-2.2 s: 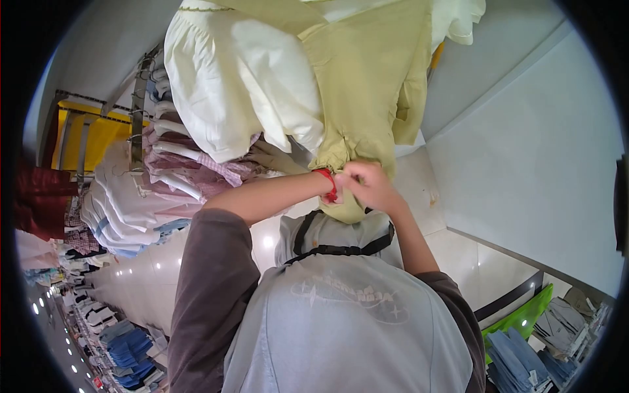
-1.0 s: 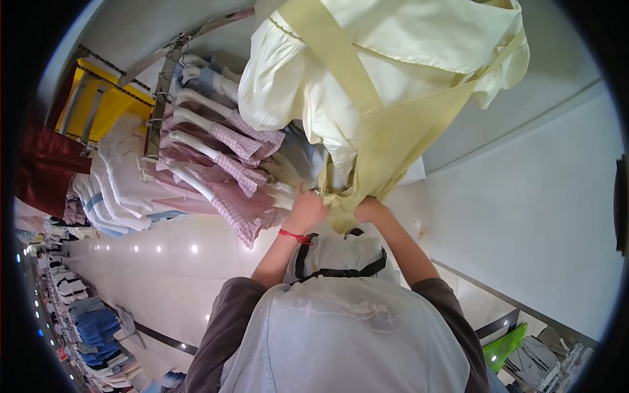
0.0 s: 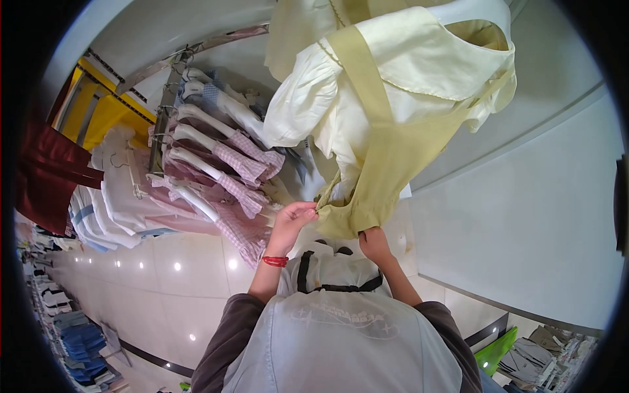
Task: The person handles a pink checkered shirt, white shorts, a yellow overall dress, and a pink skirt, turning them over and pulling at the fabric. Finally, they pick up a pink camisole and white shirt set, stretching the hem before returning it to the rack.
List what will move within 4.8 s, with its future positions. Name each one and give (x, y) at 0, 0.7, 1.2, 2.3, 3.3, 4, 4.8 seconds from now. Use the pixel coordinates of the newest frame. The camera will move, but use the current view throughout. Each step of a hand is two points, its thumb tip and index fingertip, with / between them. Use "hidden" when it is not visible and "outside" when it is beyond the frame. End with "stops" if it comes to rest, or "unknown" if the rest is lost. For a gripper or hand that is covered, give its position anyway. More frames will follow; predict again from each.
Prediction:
yellow overalls with cream blouse: (388, 123) (390, 123) (384, 111) (380, 125) (372, 100) (379, 130) (387, 127)
left hand: (311, 210)/(313, 205) (305, 202)/(302, 197) (309, 195)/(304, 187) (309, 179)/(311, 175) (386, 194)/(392, 181) (395, 244)/(395, 240) (368, 230)/(359, 234)
right hand: (363, 234)/(361, 231) (368, 227)/(367, 225) (337, 206)/(336, 194) (365, 222)/(366, 214) (406, 197)/(401, 189) (393, 236)/(389, 236) (422, 220)/(421, 213)

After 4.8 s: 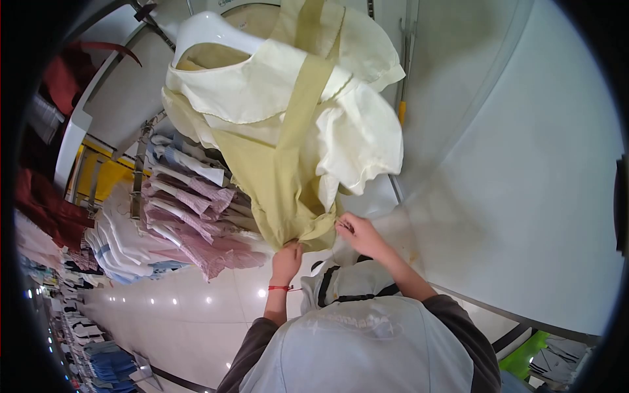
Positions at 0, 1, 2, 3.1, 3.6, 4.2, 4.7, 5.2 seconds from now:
yellow overalls with cream blouse: (290, 147) (281, 160) (303, 146) (304, 137) stops
pink checkered shirt with white shorts: (197, 248) (197, 248) (197, 248) (197, 248) (205, 238) (235, 235) (238, 238) (241, 241)
left hand: (301, 246)/(297, 250) (289, 223)/(286, 228) (342, 228)/(328, 196) (209, 267)/(193, 270) (236, 249)/(223, 243) (207, 283)/(187, 283) (233, 276)/(238, 268) (243, 315)/(246, 302)
right hand: (339, 230)/(341, 223) (337, 256)/(345, 252) (345, 226)/(343, 216) (387, 205)/(388, 204) (283, 258)/(272, 229) (253, 264)/(262, 267) (260, 280)/(267, 265) (308, 269)/(314, 259)

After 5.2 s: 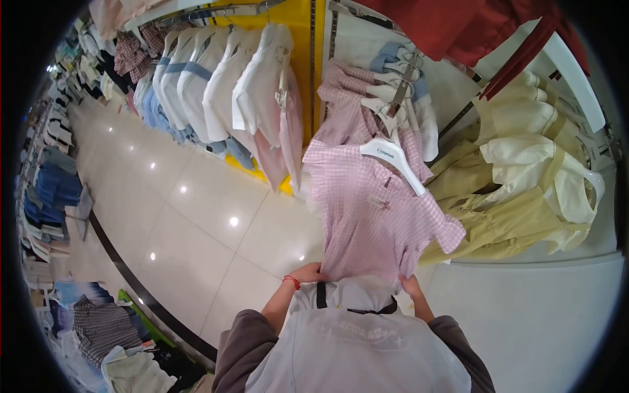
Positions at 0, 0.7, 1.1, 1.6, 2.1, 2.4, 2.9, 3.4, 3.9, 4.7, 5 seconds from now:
pink checkered shirt with white shorts: (371, 208) (356, 191) (342, 187) (354, 164) stops
white shirt and pink lace-hem pants set: (275, 103) (275, 103) (275, 103) (261, 92) (273, 99) (279, 109) (267, 123) (256, 129) (227, 114) (205, 116) (194, 110)
left hand: (328, 281)/(330, 267) (307, 258)/(307, 256) (293, 252)/(291, 251) (287, 131)/(269, 118) (315, 159)/(310, 167) (314, 175)/(312, 181) (253, 179)/(258, 163) (223, 177)/(238, 174) (210, 159)/(229, 157) (196, 159)/(207, 152) (186, 150)/(190, 134)
right hand: (399, 274)/(404, 268) (393, 258)/(394, 258) (370, 242)/(375, 241) (373, 228)/(382, 220) (359, 221)/(370, 210) (311, 195)/(324, 178) (272, 178)/(269, 180) (281, 195)/(295, 197) (227, 189)/(239, 177) (233, 168)/(241, 165) (233, 160)/(253, 154)

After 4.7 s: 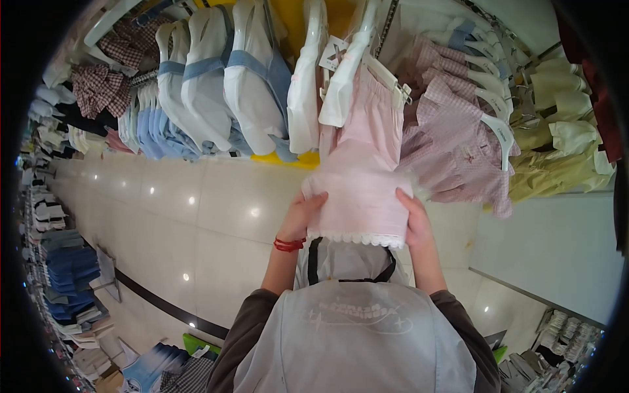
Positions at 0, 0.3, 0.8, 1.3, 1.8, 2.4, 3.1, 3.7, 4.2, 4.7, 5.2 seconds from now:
white shirt and pink lace-hem pants set: (362, 138) (364, 135) (363, 129) (362, 128) (363, 130) (372, 121) (380, 113) (367, 123) (373, 127) (365, 124) (372, 123)
left hand: (323, 192)/(326, 177) (318, 189)/(297, 160) (352, 227)/(330, 171) (346, 224)/(336, 196) (314, 199)/(307, 200) (384, 226)/(368, 173) (360, 187)/(359, 170) (312, 176)/(315, 172) (325, 201)/(335, 178) (335, 182)/(339, 189) (319, 183)/(325, 187)
right hand: (398, 193)/(387, 182) (411, 188)/(415, 170) (360, 209)/(369, 187) (350, 202)/(351, 197) (354, 219)/(362, 209) (379, 219)/(371, 208) (371, 216)/(372, 207) (417, 169)/(411, 172) (388, 192)/(396, 185) (409, 206)/(408, 204) (408, 208)/(399, 203)

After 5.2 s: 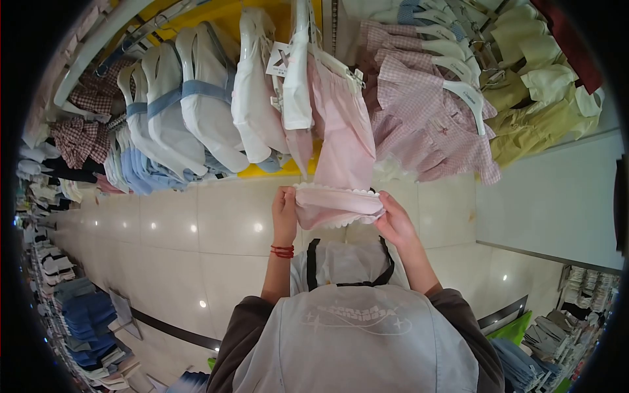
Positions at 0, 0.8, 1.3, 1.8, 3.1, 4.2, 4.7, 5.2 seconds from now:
white shirt and pink lace-hem pants set: (332, 118) (325, 119) (331, 119) (328, 115) (340, 122) (340, 91) stops
white shirt and pink lace-hem pants set: (258, 103) (258, 103) (258, 103) (258, 103) (254, 88) (310, 123) (322, 130) (300, 126)
left hand: (290, 188)/(298, 191) (274, 185)/(290, 179) (275, 190)/(277, 173) (295, 204)/(289, 199) (295, 122)/(284, 113) (317, 199)/(305, 189) (347, 218)/(358, 222) (337, 204)/(341, 187)
right hand: (385, 195)/(375, 191) (374, 187)/(365, 183) (379, 212)/(366, 198) (383, 198)/(389, 197) (387, 219)/(384, 208) (346, 193)/(332, 201) (372, 177)/(360, 176) (338, 219)/(342, 195)

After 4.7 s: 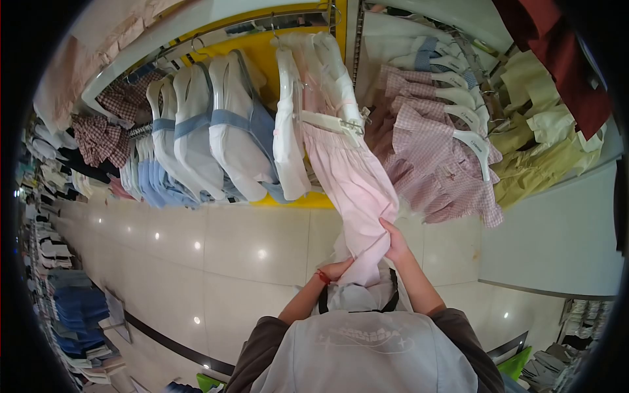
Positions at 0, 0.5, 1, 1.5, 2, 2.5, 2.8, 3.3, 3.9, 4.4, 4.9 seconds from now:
white shirt and pink lace-hem pants set: (339, 172) (320, 169) (326, 170) (322, 174) (325, 187) (347, 182) (345, 183) (335, 177) (329, 180) (338, 187) (346, 187)
left hand: (354, 255)/(365, 259) (348, 242)/(352, 226) (314, 237)/(308, 215) (325, 250)/(322, 235) (362, 265)/(366, 254) (366, 260)/(365, 259) (369, 260)/(368, 259) (360, 251)/(356, 245) (334, 240)/(332, 237) (323, 224)/(328, 227) (311, 244)/(312, 238)
right hand: (381, 218)/(370, 217) (347, 256)/(353, 234) (378, 233)/(360, 216) (364, 222)/(362, 218) (362, 249)/(364, 219) (384, 243)/(380, 231) (373, 248)/(376, 238) (355, 260)/(354, 249) (366, 240)/(371, 240) (369, 244)/(383, 211) (388, 231)/(388, 232)

